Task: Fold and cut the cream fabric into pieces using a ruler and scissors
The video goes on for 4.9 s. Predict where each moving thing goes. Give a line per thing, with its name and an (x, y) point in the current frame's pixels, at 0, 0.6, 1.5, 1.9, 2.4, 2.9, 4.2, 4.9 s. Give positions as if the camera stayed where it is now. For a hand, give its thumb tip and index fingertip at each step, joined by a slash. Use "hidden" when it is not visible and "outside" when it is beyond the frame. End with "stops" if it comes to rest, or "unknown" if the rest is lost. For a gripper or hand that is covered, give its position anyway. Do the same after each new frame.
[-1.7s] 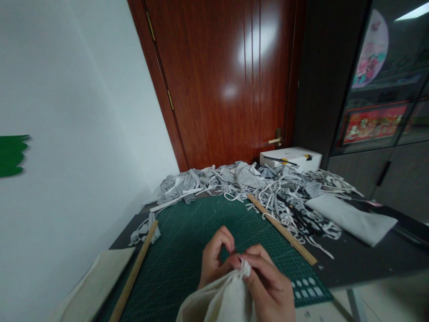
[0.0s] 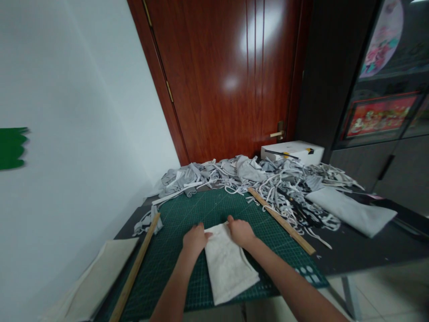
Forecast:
folded cream fabric piece: (228, 264) (230, 257) (230, 254) stops
left hand: (208, 234)/(204, 232) (232, 240)/(231, 224) (228, 239)/(232, 225) (228, 239)/(232, 225) (226, 243)/(233, 226) (236, 245)/(235, 225) (238, 245)/(236, 226) (234, 246)/(234, 225)
right hand: (233, 226)/(229, 223) (229, 220)/(231, 217) (240, 237)/(236, 233) (241, 239)/(234, 236) (239, 246)/(235, 236) (256, 256)/(244, 250) (251, 268)/(245, 262) (243, 243)/(240, 238)

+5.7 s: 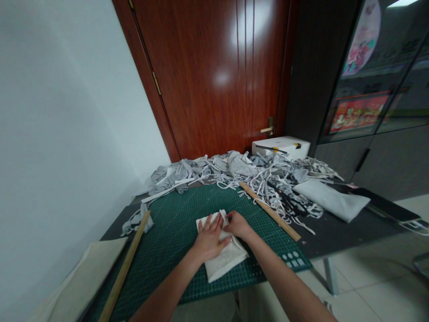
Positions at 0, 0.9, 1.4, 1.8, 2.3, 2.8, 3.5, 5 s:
left hand: (230, 239)/(224, 218) (221, 235)/(225, 220) (222, 237)/(224, 219) (225, 237)/(226, 220) (232, 251)/(226, 219) unknown
right hand: (226, 230)/(226, 221) (234, 242)/(234, 243) (226, 241)/(226, 224) (234, 242)/(227, 228) (244, 248)/(238, 249) (234, 235)/(231, 232) (228, 230)/(230, 228) (230, 230)/(229, 225)

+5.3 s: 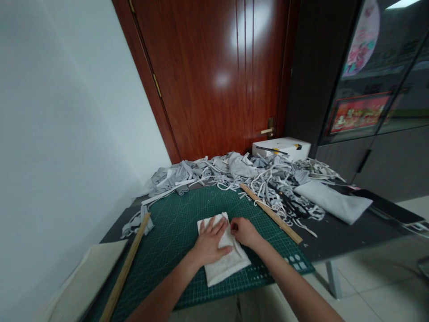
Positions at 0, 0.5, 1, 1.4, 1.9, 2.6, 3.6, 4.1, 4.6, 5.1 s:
folded cream fabric piece: (223, 250) (219, 255) (218, 253) (204, 268) (205, 278) outside (57, 305) (54, 308) (55, 307) (42, 306)
left hand: (231, 250)/(228, 223) (228, 253)/(225, 225) (231, 297)/(233, 262) (220, 320)/(222, 283) (219, 311)/(228, 281) (118, 304)/(147, 291) outside/(58, 306) outside/(56, 308) unknown
right hand: (235, 231)/(231, 232) (216, 224)/(211, 216) (215, 232)/(217, 219) (206, 247)/(210, 230) (215, 267)/(210, 247) unknown

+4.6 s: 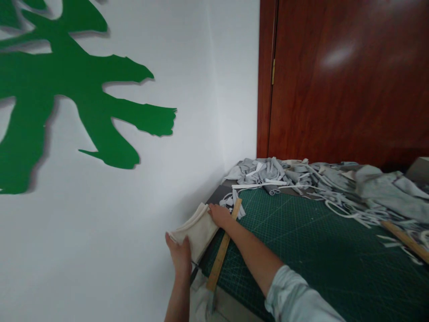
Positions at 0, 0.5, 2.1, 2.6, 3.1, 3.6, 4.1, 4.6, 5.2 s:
folded cream fabric piece: (196, 231) (196, 228) (200, 218) (207, 210) stops
light grey fabric piece: (389, 190) (389, 190) (389, 190) (379, 176) (382, 180) outside (413, 196) (345, 207) (341, 257)
right hand: (208, 214)/(210, 208) (207, 215)/(207, 209) (406, 233)/(391, 213) (377, 182)/(379, 178) (399, 182)/(401, 177) outside outside (423, 169)/outside outside

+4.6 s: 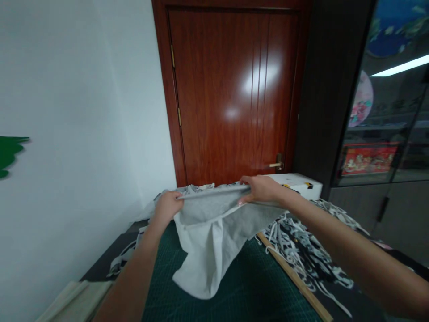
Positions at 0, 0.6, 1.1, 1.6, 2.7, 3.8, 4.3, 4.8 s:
light grey fabric piece: (214, 234) (216, 284) (215, 286) (218, 278) (227, 285) (230, 279) (228, 284) (228, 285)
left hand: (182, 200)/(186, 202) (162, 287)/(169, 288) unknown
right hand: (238, 198)/(241, 185) (299, 307)/(281, 300) (268, 289)/(264, 279) (253, 232)/(247, 228) (248, 229)/(251, 226) outside (305, 273)/(294, 272) (260, 317)/(253, 289)

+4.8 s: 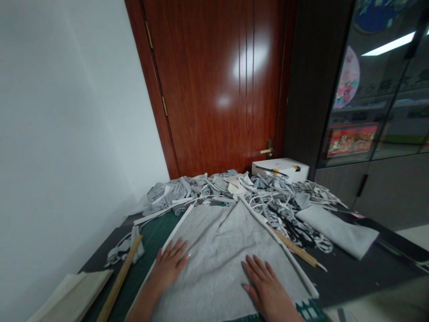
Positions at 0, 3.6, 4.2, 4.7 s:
light grey fabric piece: (218, 261) (218, 269) (224, 260) (231, 235)
left hand: (183, 257)/(186, 242) (149, 263)/(146, 271) (192, 255)/(199, 252) (229, 233)/(241, 231)
right hand: (247, 284)/(242, 262) (319, 273)/(319, 276) (266, 252)/(266, 244) (239, 230)/(236, 232)

